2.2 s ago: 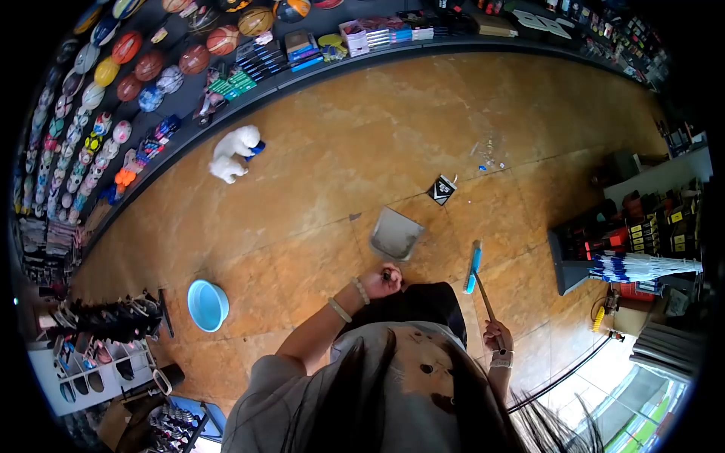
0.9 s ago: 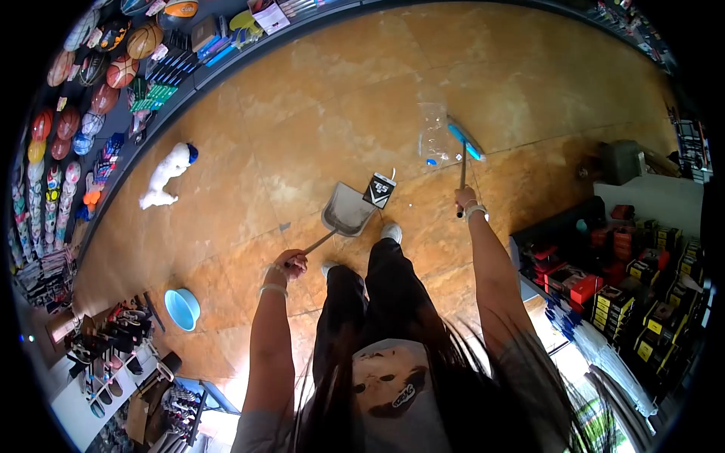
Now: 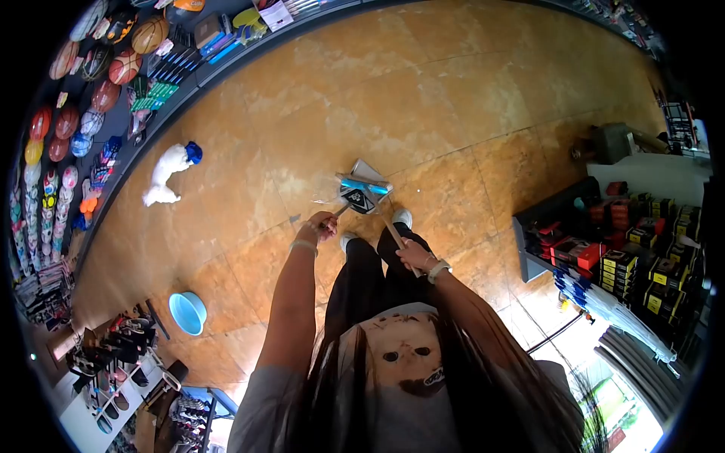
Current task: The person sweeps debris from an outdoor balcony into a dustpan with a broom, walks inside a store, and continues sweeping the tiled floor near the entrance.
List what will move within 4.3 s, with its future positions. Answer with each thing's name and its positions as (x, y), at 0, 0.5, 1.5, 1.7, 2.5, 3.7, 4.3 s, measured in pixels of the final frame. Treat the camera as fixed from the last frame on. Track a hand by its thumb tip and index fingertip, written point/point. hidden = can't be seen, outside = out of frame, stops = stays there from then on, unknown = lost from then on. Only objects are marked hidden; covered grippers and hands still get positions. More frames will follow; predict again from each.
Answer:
blue broom with metal handle: (365, 186) (363, 169) (323, 217) (327, 218) (336, 195) (319, 234) (305, 230)
gray long-handled dustpan: (364, 188) (344, 211) (347, 218) (344, 219) (327, 224) (339, 221) (324, 210)
small black and white box: (357, 199) (347, 204) (338, 222) (337, 221) (329, 216) hidden (337, 209)
clear plastic wrapper: (346, 183) (323, 185) (319, 221) (319, 223) (313, 209) hidden hidden
left hand: (334, 213)/(327, 215) (316, 238)/(312, 240) (308, 243)/(300, 244) (310, 244)/(304, 247) (297, 247)/(291, 251) (334, 256)/(335, 261) (313, 254)/(323, 253)
right hand: (397, 251)/(401, 235) (434, 246)/(436, 229) (366, 266)/(364, 258) (373, 276)/(372, 267) (360, 247)/(364, 236) (329, 273)/(339, 280) (302, 281)/(321, 290)

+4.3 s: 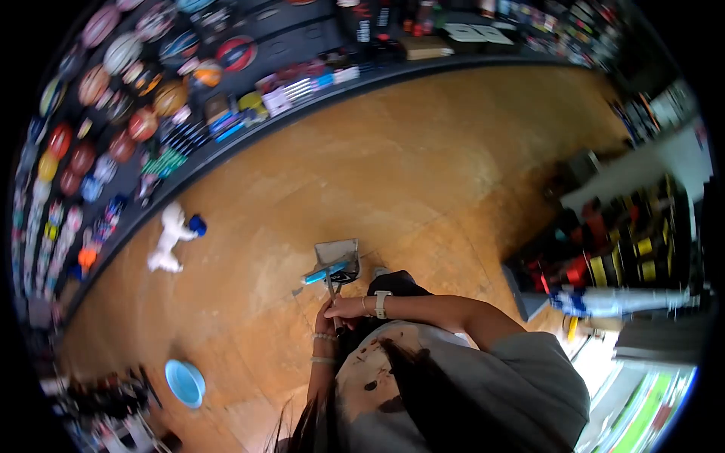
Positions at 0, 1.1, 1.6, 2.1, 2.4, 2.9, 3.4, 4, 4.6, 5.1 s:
blue broom with metal handle: (324, 273) outside outside outside outside outside outside outside outside outside
gray long-handled dustpan: (338, 259) (338, 452) outside outside outside outside outside outside outside outside
small black and white box: (341, 274) (350, 447) outside outside outside outside outside outside outside outside
clear plastic wrapper: hidden (366, 446) outside outside outside outside outside hidden hidden hidden
left hand: (329, 299)/(339, 298) (367, 450)/(368, 449) outside outside outside outside outside outside outside outside
right hand: (326, 314)/(343, 322) (304, 408)/(310, 404) (309, 443)/(309, 439) outside outside unknown

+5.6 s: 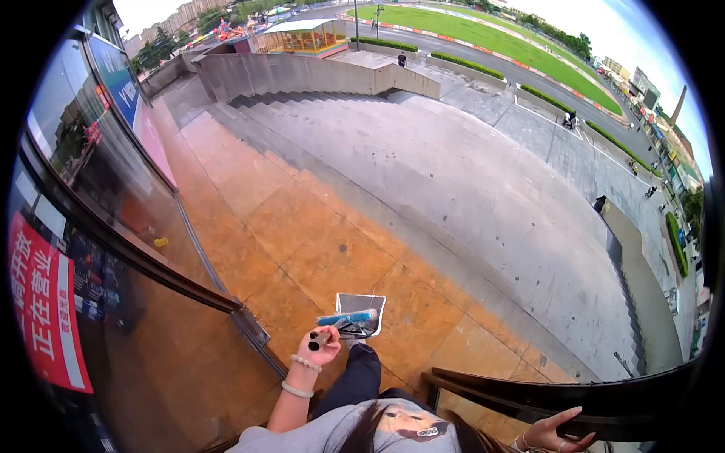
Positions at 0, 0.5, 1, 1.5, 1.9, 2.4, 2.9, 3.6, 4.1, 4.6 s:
blue broom with metal handle: (347, 318) (318, 239) (277, 179) (229, 155) (205, 140) (197, 116) (183, 108) (177, 96) (173, 92) (175, 85)
gray long-handled dustpan: (359, 315) (329, 237) (286, 174) (239, 158) (212, 140) (202, 116) (188, 108) (180, 98) (177, 93) (177, 87)
small black and white box: (352, 330) (321, 250) (285, 183) (238, 167) (211, 146) (201, 121) (187, 112) (178, 101) (174, 96) (175, 89)
dark-framed glass door: (532, 421) hidden hidden hidden (157, 170) (157, 170) hidden hidden hidden hidden
left hand: (325, 325)/(325, 326) (299, 249)/(298, 249) (270, 190)/(271, 189) (245, 168)/(248, 168) (224, 136)/(225, 135) (209, 115)/(210, 115) (195, 104)/(197, 103) (181, 100)/(182, 99) (176, 96)/(176, 95) (175, 90)/(175, 89)
right hand: (583, 406)/(596, 433) (514, 227)/(538, 220) (320, 144)/(322, 140) (237, 148)/(238, 155) (222, 127)/(219, 129) (207, 106)/(205, 108) (192, 96)/(191, 98) (179, 92)/(178, 94) (174, 90)/(173, 91) (174, 84)/(173, 85)

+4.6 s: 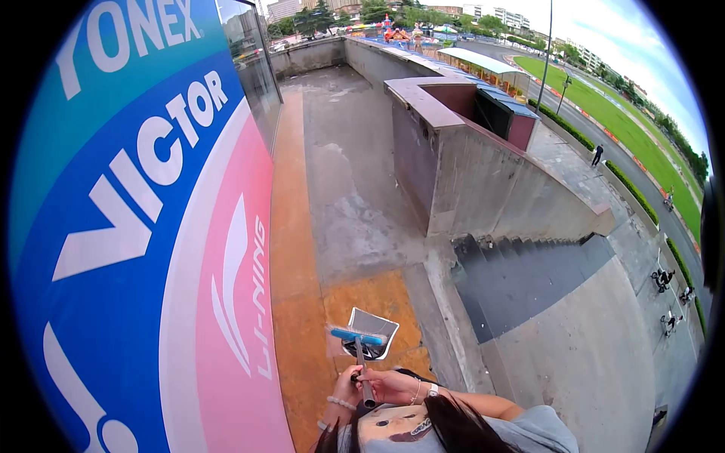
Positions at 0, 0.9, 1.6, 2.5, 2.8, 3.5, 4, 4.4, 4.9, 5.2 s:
blue broom with metal handle: (358, 336) (319, 150) (330, 106) (378, 71) (397, 75) (402, 82) (400, 78) (404, 83) (408, 98) (404, 88)
gray long-handled dustpan: (369, 334) (326, 154) (334, 109) (382, 73) (399, 79) (403, 86) (404, 90) (404, 88) (400, 80) (400, 81)
small black and white box: (357, 348) (318, 160) (330, 112) (377, 75) (394, 79) (404, 85) (402, 91) (399, 90) hidden hidden
clear plastic wrapper: (336, 344) (309, 159) (324, 111) (376, 71) (397, 75) (411, 84) hidden hidden hidden hidden
left hand: (356, 362)/(360, 369) (325, 169)/(325, 170) (335, 117)/(337, 118) (371, 82)/(371, 85) (383, 85)/(381, 88) (379, 91)/(380, 94) (380, 96)/(382, 98) (383, 94)/(385, 96) (380, 87)/(381, 89) (380, 88)/(381, 90)
right hand: (363, 373)/(359, 376) (325, 159)/(322, 161) (335, 108)/(334, 109) (366, 78)/(365, 79) (376, 82)/(377, 83) (373, 88)/(373, 90) (368, 83)/(369, 86) (375, 92)/(375, 94) (385, 106)/(384, 108) (382, 96)/(380, 97)

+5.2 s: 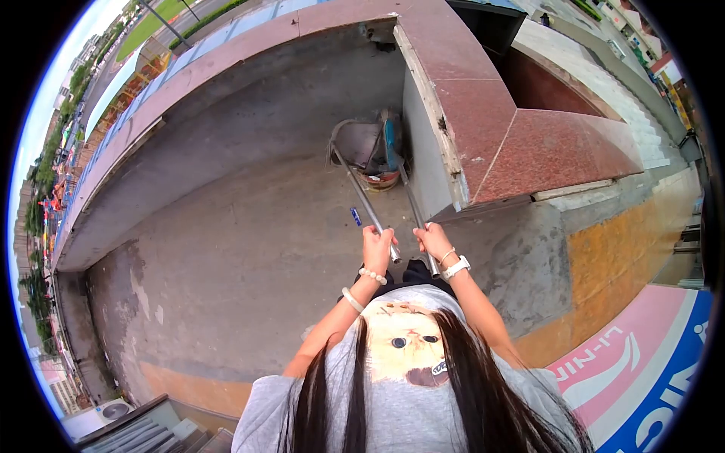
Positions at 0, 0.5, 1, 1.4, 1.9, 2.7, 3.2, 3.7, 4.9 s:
blue broom with metal handle: (390, 143) (375, 130) (366, 152) (364, 152) (355, 147) (488, 308) (562, 332) (622, 313) (644, 266)
gray long-handled dustpan: (358, 144) (344, 149) (319, 157) (322, 197) (331, 228) (470, 292) (583, 328) (644, 284) (684, 211)
left hand: (391, 228)/(382, 226) (366, 209)/(367, 216) (347, 234)/(347, 236) (334, 253)/(335, 258) (324, 249)/(323, 254) (451, 304)/(449, 307) (561, 324)/(559, 324) (620, 290)/(621, 288) (668, 232)/(668, 231)
right hand: (416, 227)/(420, 235) (415, 238)/(416, 245) (395, 215)/(398, 222) (405, 230)/(411, 235) (423, 299)/(430, 288) (499, 371)/(501, 375) (527, 391)/(525, 395) (592, 360)/(588, 364) (640, 306)/(638, 310)

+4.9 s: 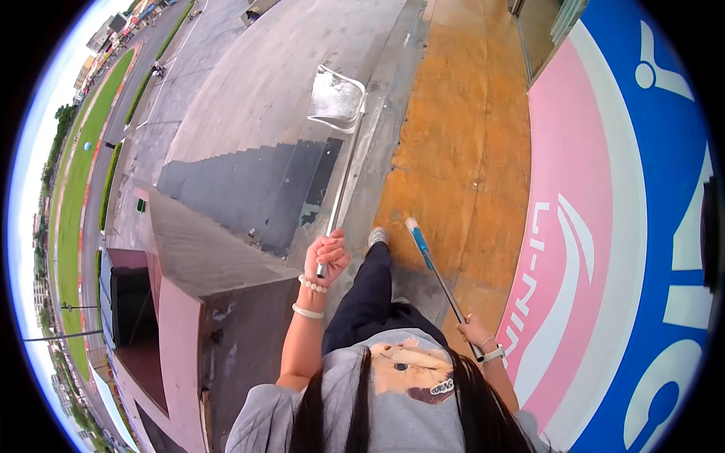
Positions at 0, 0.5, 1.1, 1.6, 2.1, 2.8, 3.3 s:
blue broom with metal handle: (420, 245) (417, 85) (405, 8) outside outside outside outside
gray long-handled dustpan: (336, 100) (352, 69) (426, 20) outside outside outside outside
left hand: (332, 238)/(330, 236) (364, 129)/(355, 132) (422, 40)/(429, 44) outside outside outside outside
right hand: (457, 323)/(461, 326) (447, 161)/(447, 168) (439, 44)/(438, 44) outside (502, 18)/(504, 22) outside outside

